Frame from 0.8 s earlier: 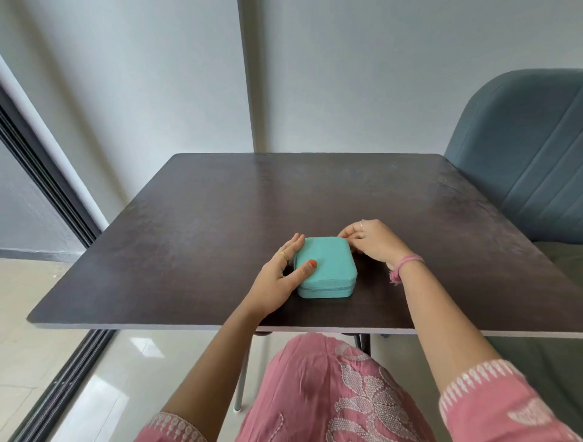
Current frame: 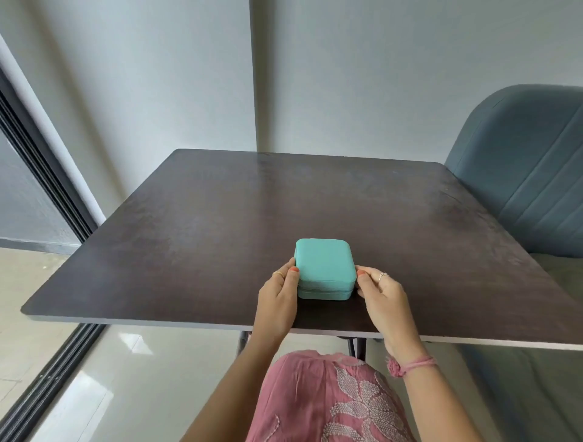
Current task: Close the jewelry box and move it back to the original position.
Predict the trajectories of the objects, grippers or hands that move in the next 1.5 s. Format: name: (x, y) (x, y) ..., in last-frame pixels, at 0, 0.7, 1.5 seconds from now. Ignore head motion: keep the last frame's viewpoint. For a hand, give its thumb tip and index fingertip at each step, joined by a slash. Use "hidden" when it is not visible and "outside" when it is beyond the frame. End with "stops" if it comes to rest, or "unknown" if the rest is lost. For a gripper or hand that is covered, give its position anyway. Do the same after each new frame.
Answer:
turquoise square jewelry box: (325, 268) (187, 208) (151, 201)
left hand: (294, 266)/(299, 253) (156, 207)/(170, 200) (125, 199)/(142, 196)
right hand: (361, 274)/(349, 266) (212, 214)/(206, 209) (166, 207)/(174, 201)

